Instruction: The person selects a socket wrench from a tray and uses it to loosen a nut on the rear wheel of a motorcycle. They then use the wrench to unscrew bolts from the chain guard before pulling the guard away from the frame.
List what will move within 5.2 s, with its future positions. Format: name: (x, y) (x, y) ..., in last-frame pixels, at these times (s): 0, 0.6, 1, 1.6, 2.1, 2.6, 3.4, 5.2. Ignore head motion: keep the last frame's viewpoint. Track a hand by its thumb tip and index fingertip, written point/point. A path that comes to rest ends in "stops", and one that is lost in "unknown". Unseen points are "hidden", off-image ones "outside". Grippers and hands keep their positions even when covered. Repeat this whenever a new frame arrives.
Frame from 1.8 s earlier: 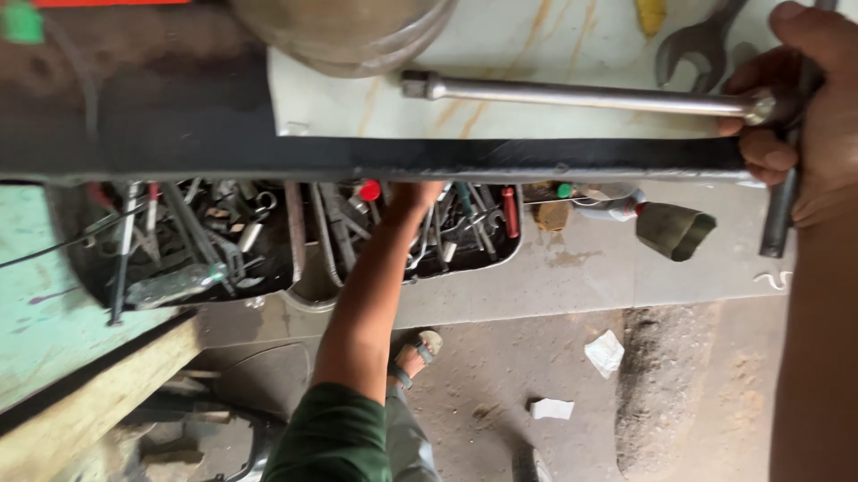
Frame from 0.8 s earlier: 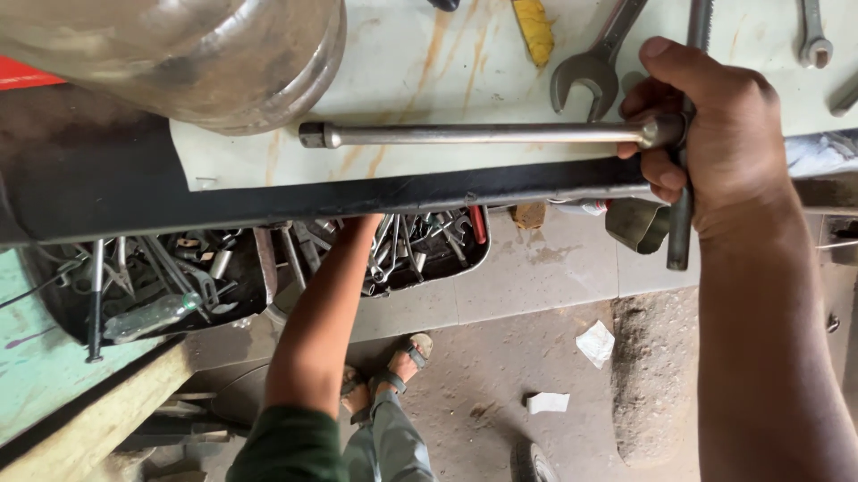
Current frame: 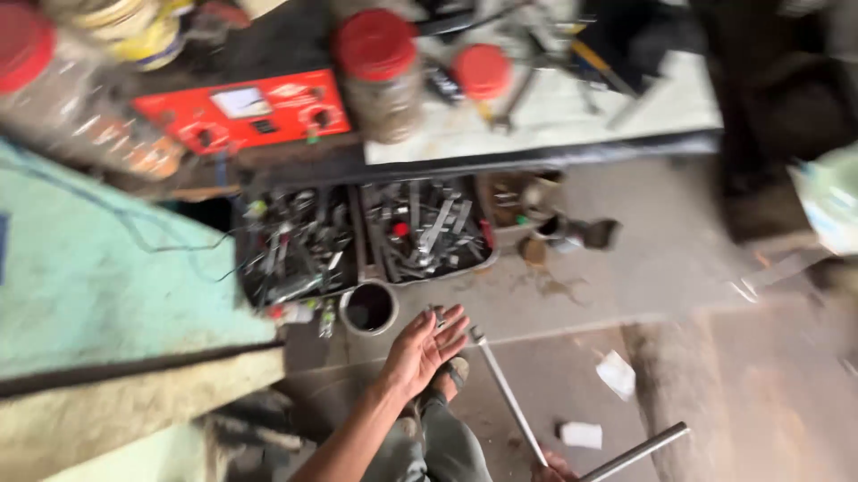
long chrome extension bar: (509, 399) outside outside outside outside outside outside hidden
steel sliding T-handle bar: (619, 462) outside outside outside outside outside outside hidden
small chrome socket: (438, 317) outside outside outside outside outside outside hidden
left hand: (430, 312)/(443, 311) outside outside outside outside outside outside unknown
right hand: (556, 463)/(542, 437) outside outside outside outside outside outside unknown

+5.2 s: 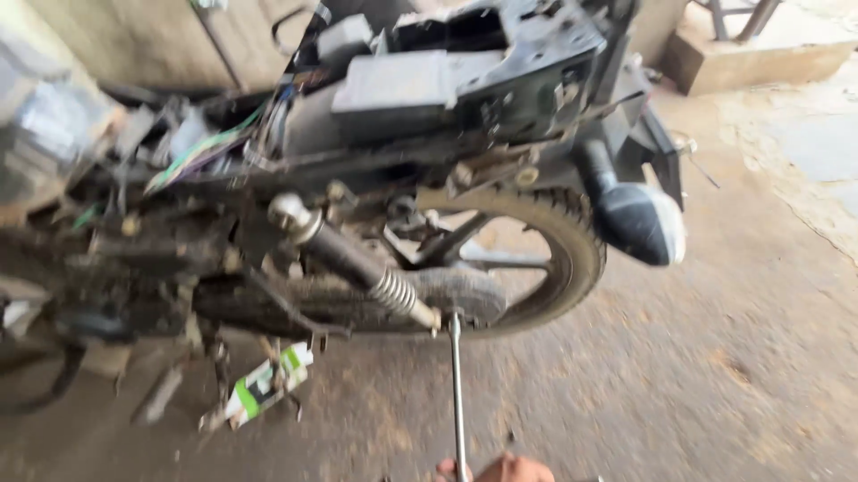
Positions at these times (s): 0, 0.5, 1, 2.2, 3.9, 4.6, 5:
long chrome extension bar: hidden hidden (456, 416) (466, 428) (450, 410) (458, 425) (454, 436)
small chrome socket: hidden hidden (462, 323) (456, 332) (438, 332) (450, 343) (444, 344)

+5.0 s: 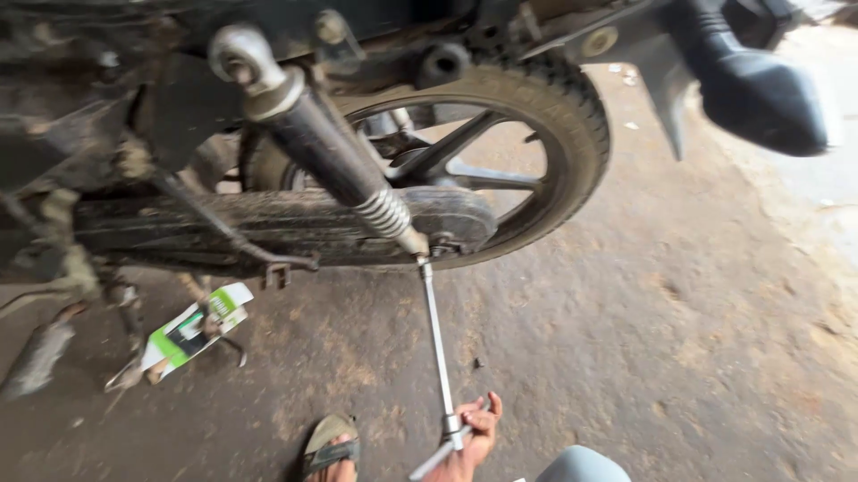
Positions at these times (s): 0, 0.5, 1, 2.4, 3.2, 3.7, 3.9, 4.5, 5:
long chrome extension bar: (440, 353) (423, 345) (430, 348) (194, 363) (196, 353) (157, 361) (198, 350) (219, 358) (233, 355)
steel sliding T-handle bar: (449, 446) (464, 423) (416, 465) (244, 454) (237, 442) (189, 460) (153, 453) (222, 462) (204, 470)
small chrome socket: (424, 261) (413, 255) (414, 260) (188, 260) (179, 248) (148, 264) (190, 254) (200, 256) (208, 260)
left hand: (480, 396)/(490, 397) (428, 364)/(447, 367) (412, 267)/(425, 284) (193, 303)/(173, 267) outside/(235, 464) (201, 476)/outside (58, 455)/(69, 478) (158, 444)/(223, 428) (227, 249)/(250, 268)
right hand: (456, 410)/(427, 441) (412, 415)/(433, 382) (434, 432)/(450, 388) (195, 423)/(199, 406) (220, 400)/(235, 375) unknown

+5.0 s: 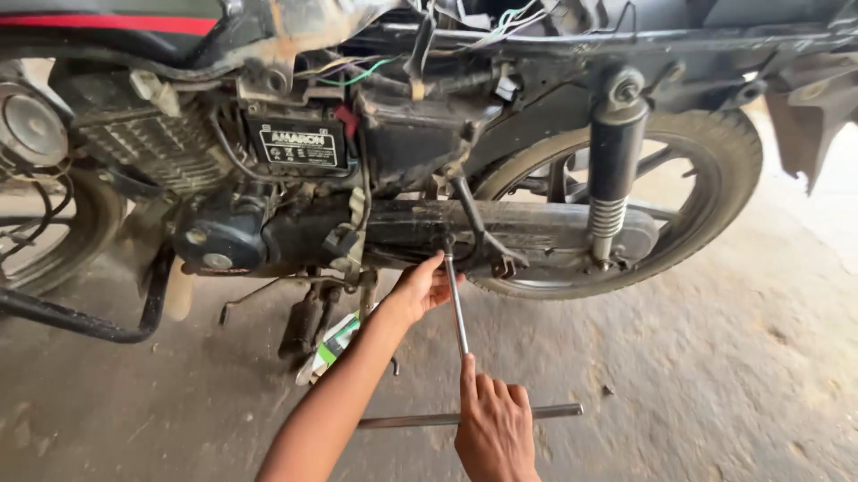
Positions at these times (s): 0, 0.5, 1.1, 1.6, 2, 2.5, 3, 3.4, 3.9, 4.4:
long chrome extension bar: (461, 332) (452, 342) (441, 346) (446, 348) (439, 332) (444, 338) (432, 338) (433, 339) (442, 341) (442, 351)
steel sliding T-handle bar: (469, 418) (450, 452) (480, 416) (468, 419) (478, 413) (474, 412) (432, 417) (415, 413) outside (411, 467)
small chrome socket: (448, 250) (432, 257) (438, 270) (446, 273) (441, 271) (447, 269) (436, 273) (438, 267) (445, 271) (444, 280)
left hand: (439, 250)/(452, 268) (437, 264)/(438, 272) (443, 287)/(433, 281) (451, 288)/(444, 278) (523, 384)/(487, 351) (537, 439)/(506, 423) (345, 398)/(366, 418) (343, 391)/(370, 421) (382, 465)/outside (421, 380)/(413, 406)
right hand: (480, 410)/(473, 354) (455, 414)/(469, 384) (444, 390)/(434, 379) (457, 384)/(440, 371) (452, 391)/(438, 388) (436, 388)/(429, 372) (430, 416)/(450, 359) (421, 415)/(441, 359) (447, 372)/(432, 365) (445, 369)/(428, 372)

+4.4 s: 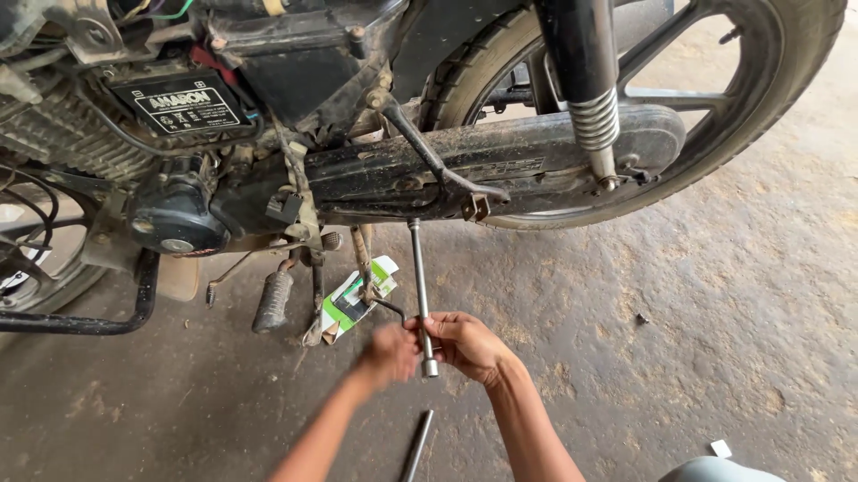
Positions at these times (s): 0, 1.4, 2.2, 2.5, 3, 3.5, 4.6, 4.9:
long chrome extension bar: (422, 301) (426, 285) (433, 282) (432, 274) (433, 280) (432, 281) (427, 278) (438, 283)
small chrome socket: (414, 224) (417, 205) (422, 206) (422, 201) (423, 205) stops
left hand: (414, 331)/(410, 358) (434, 261)/(425, 270) (442, 260)/(435, 267) (433, 258)/(440, 256) (437, 268)/(430, 270) (440, 267)/(439, 265) (427, 266)/(440, 256) (440, 270)/(435, 273)
right hand: (426, 321)/(410, 325) (417, 305)/(433, 309) (430, 311)/(439, 316) (434, 285)/(422, 300) (427, 303)/(437, 309) (431, 303)/(432, 313) (425, 293)/(416, 306) (432, 307)/(443, 312)

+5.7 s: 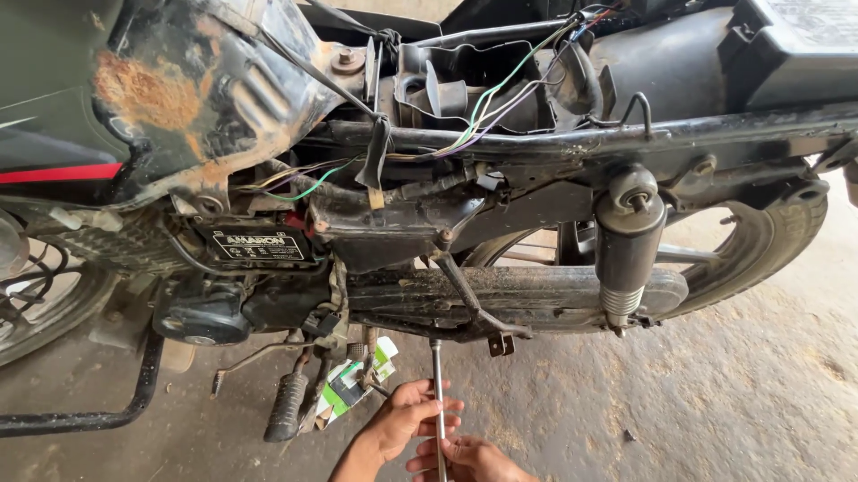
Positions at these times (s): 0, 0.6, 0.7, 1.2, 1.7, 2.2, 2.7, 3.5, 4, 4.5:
long chrome extension bar: (440, 418) (438, 421) (439, 422) (449, 421) (445, 423) (453, 448) (435, 418) (440, 419) stops
small chrome socket: (436, 343) (433, 341) (432, 340) (437, 338) (442, 338) (457, 358) (428, 317) (430, 318) stops
small dark bolt: hidden hidden hidden hidden hidden (408, 432) (381, 427) hidden hidden hidden
left hand: (443, 401)/(449, 386) (444, 402)/(442, 370) (445, 390)/(441, 357) (430, 332)/(439, 340) (432, 328)/(448, 336) (413, 428)/(405, 423) (428, 346)/(435, 374) (433, 346)/(434, 348) (458, 360)/(440, 373) (451, 396)/(442, 391)
right hand: (444, 437)/(425, 447) (443, 433)/(427, 441) (440, 439)/(432, 442) (445, 428)/(437, 428) (429, 459)/(448, 449) (441, 474)/(452, 463) (428, 426)/(424, 421) (454, 441)/(430, 461) (448, 444)/(427, 460) (437, 458)/(439, 468)

